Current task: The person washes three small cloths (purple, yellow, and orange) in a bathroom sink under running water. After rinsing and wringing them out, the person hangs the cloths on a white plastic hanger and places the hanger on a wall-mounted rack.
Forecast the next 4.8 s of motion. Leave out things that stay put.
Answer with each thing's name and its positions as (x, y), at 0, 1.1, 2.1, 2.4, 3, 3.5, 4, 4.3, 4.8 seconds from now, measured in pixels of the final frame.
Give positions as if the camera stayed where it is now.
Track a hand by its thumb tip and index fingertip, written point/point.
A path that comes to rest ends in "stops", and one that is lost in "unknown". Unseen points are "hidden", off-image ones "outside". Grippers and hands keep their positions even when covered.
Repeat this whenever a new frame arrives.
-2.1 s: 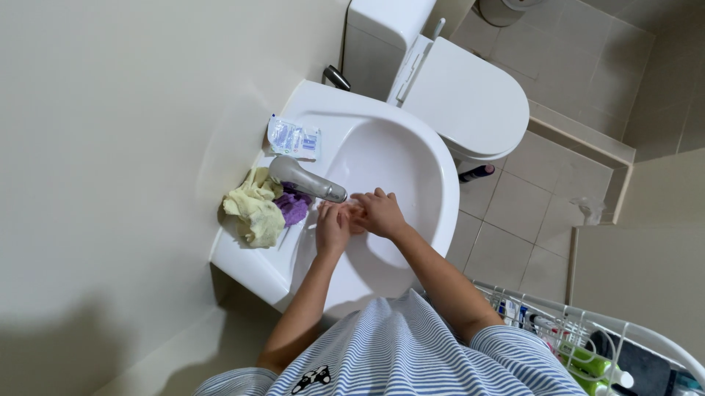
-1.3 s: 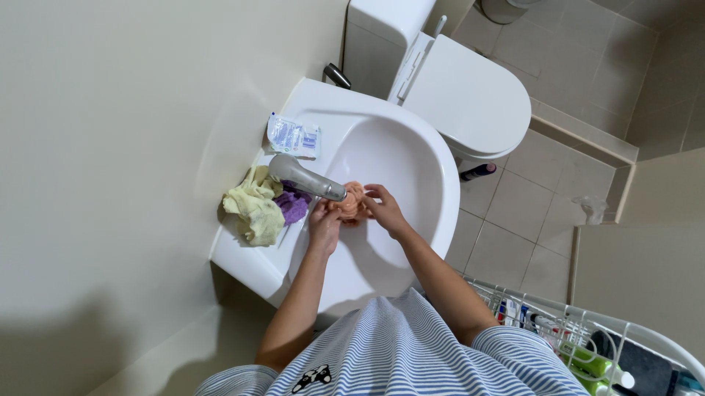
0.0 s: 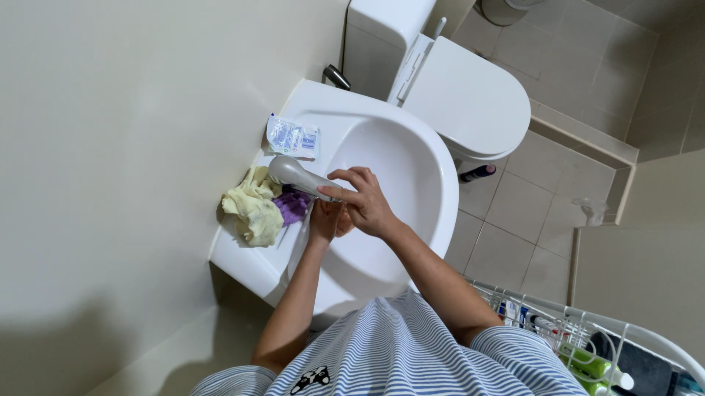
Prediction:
orange cloth: (344, 222) (374, 222) (383, 214) (376, 209) hidden hidden (370, 238) (333, 247) (307, 251)
pale yellow cloth: (253, 207) (253, 207) (253, 207) (253, 207) (253, 207) (253, 207) (253, 207) (253, 207) (271, 208)
left hand: (342, 199)/(340, 197) (375, 190)/(374, 185) (386, 205)/(393, 200) (374, 200)/(379, 199) (385, 218)/(398, 212) (362, 205)/(369, 207) (372, 218)/(374, 210) (322, 219)/(317, 210) (295, 223)/(261, 195)
right hand: (351, 201)/(319, 192) (381, 187)/(369, 199) (381, 185)/(376, 192) (383, 187)/(373, 202) (366, 202)/(356, 217) (377, 198)/(367, 216) (372, 206)/(370, 214) (339, 212)/(342, 220) (298, 226)/(303, 206)

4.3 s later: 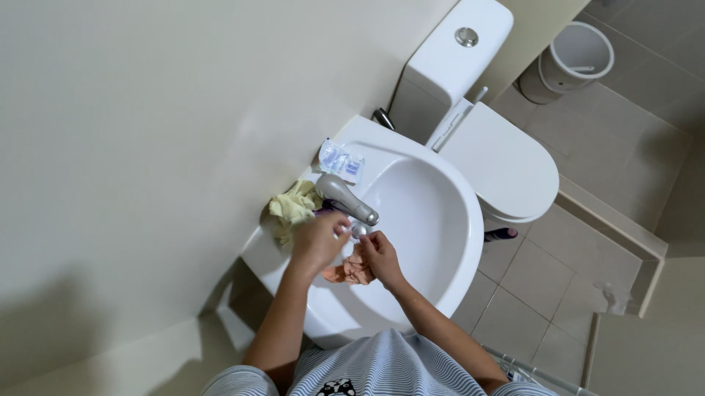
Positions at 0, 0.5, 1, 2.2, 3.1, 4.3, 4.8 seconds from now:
orange cloth: (350, 270) (328, 266) (404, 289) (576, 280) (620, 180) (676, 85) outside
pale yellow cloth: (293, 207) (305, 218) (379, 282) (560, 275) (610, 181) (668, 116) (704, 12)
purple cloth: (324, 211) (321, 227) (395, 258) (591, 254) (636, 150) (692, 65) outside
left hand: (350, 237)/(347, 228) (322, 237)/(297, 206) (392, 268)/(371, 251) (556, 256)/(549, 240) (605, 170)/(609, 162) (670, 101)/(659, 76) outside
right hand: (363, 237)/(364, 246) (325, 241)/(332, 223) (401, 256)/(400, 250) (605, 261)/(595, 262) (625, 178)/(626, 171) (683, 90)/(688, 64) outside

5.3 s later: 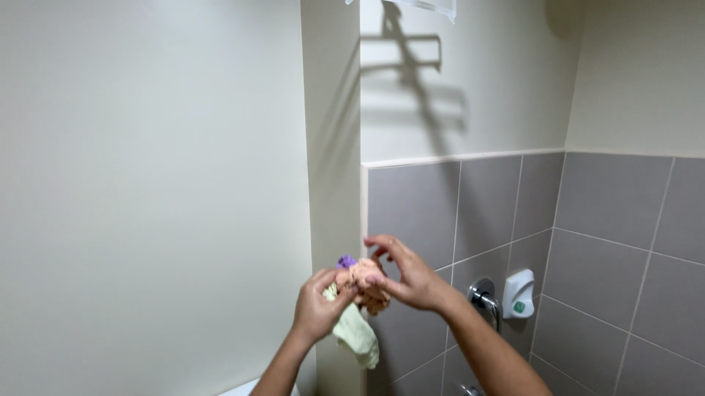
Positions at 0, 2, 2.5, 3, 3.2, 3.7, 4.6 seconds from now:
orange cloth: (366, 283) outside outside outside (298, 46) (288, 247) outside
pale yellow cloth: (354, 330) (373, 57) (375, 54) (335, 42) (327, 94) (316, 277) outside
purple cloth: (346, 262) outside outside outside hidden hidden hidden
white plastic hanger: (413, 6) hidden hidden hidden outside (299, 195) (273, 356)
white plastic hanger: (430, 8) hidden hidden hidden outside (306, 193) (277, 354)
left hand: (357, 289)/(350, 276) (342, 5)/outside (342, 1)/outside outside (287, 47)/(278, 46) (279, 252)/(270, 256) outside

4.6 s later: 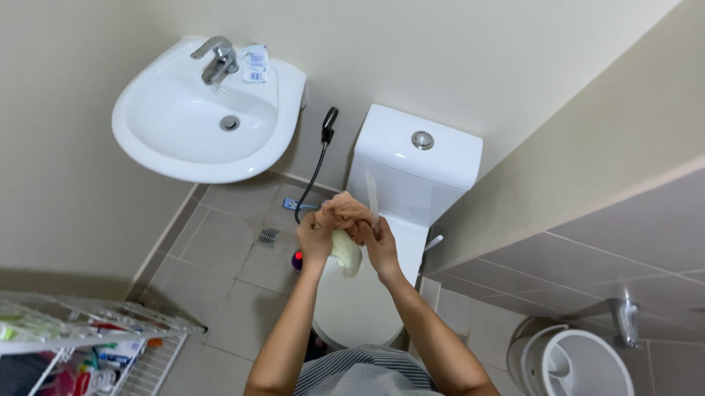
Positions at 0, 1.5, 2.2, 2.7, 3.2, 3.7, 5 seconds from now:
orange cloth: (346, 213) (214, 129) (193, 182) (213, 160) (195, 164) (299, 168) (323, 235)
pale yellow cloth: (346, 252) (226, 155) (225, 157) (232, 147) (236, 157) stops
white plastic hanger: (372, 201) (257, 163) (260, 169) (264, 174) (280, 172) (345, 155) (403, 176)
white plastic hanger: (376, 204) (256, 162) (260, 168) (263, 174) (279, 172) (346, 156) (413, 186)
left hand: (329, 211)/(327, 219) (199, 141)/(218, 147) (179, 192)/(186, 190) (210, 165)/(206, 161) (186, 173)/(179, 161) (289, 181)/(285, 166) (359, 201)/(338, 167)
right hand: (364, 226)/(364, 219) (225, 172)/(250, 164) (236, 165)/(254, 159) (254, 172)/(259, 164) (271, 172)/(273, 160) (319, 181)/(335, 175) (421, 177)/(409, 186)

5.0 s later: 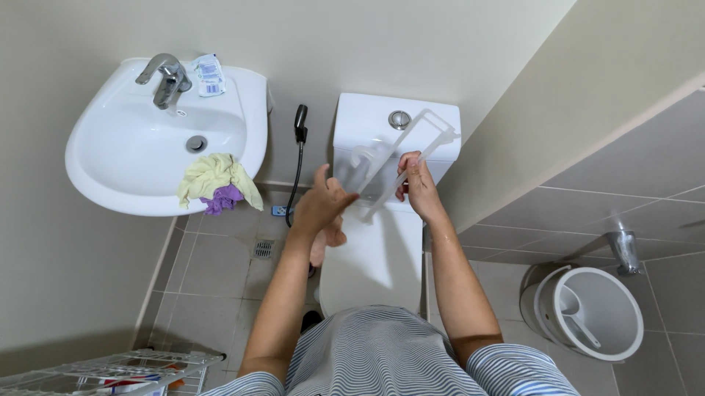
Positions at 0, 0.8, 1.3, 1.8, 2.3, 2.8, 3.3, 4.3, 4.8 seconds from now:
orange cloth: (327, 236) (331, 243) (315, 250) (325, 240) (314, 243) (298, 238) (311, 233) (325, 209) (337, 207)
white plastic hanger: (394, 160) (380, 173) (320, 160) (331, 167) (328, 168) (331, 148) (339, 150) (353, 153) (342, 152)
white plastic hanger: (409, 168) (393, 175) (394, 146) (378, 131) (374, 124) stops
left hand: (356, 195)/(325, 165) (348, 198)/(345, 201) (314, 197)/(315, 205) (322, 204)/(322, 211) (317, 205)/(314, 210) (309, 194)/(312, 198) (303, 194)/(305, 198) (325, 201)/(331, 197) (308, 192)/(317, 185)
right hand: (414, 156)/(403, 168) (401, 167)/(399, 172) (420, 154)/(412, 156) (392, 149)/(383, 145) (374, 144)/(371, 150) (374, 174)/(374, 168) (333, 211)/(327, 200) (347, 189)/(344, 183) (367, 189)/(369, 181)

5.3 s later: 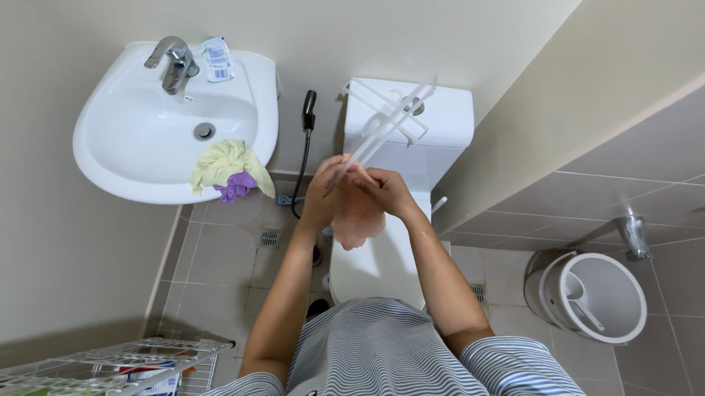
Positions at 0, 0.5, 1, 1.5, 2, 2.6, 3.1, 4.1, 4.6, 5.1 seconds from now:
orange cloth: (357, 215) (388, 186) (392, 188) (410, 169) (407, 193) (401, 229) (399, 265) (382, 286) (374, 262) (353, 293)
white plastic hanger: (382, 132) (316, 142) (356, 166) (332, 143) (368, 172) (350, 153) (407, 192) (394, 204) (405, 213) (420, 225)
left hand: (341, 178)/(352, 169) (330, 184)/(324, 188) (357, 204)/(349, 208) (354, 193)/(340, 195) (378, 204)/(373, 214) (354, 217)/(358, 200) (408, 269)/(401, 260) (378, 264)/(380, 261) (375, 268)/(381, 264) (363, 266)/(370, 269)
right hand: (358, 183)/(357, 179) (402, 160)/(393, 140) (422, 143)/(411, 132) (431, 146)/(416, 140) (441, 151)/(422, 146) (458, 212)/(464, 197) (409, 258)/(411, 246) (401, 277)/(404, 277) (358, 280)/(392, 259) (382, 296)/(383, 259)

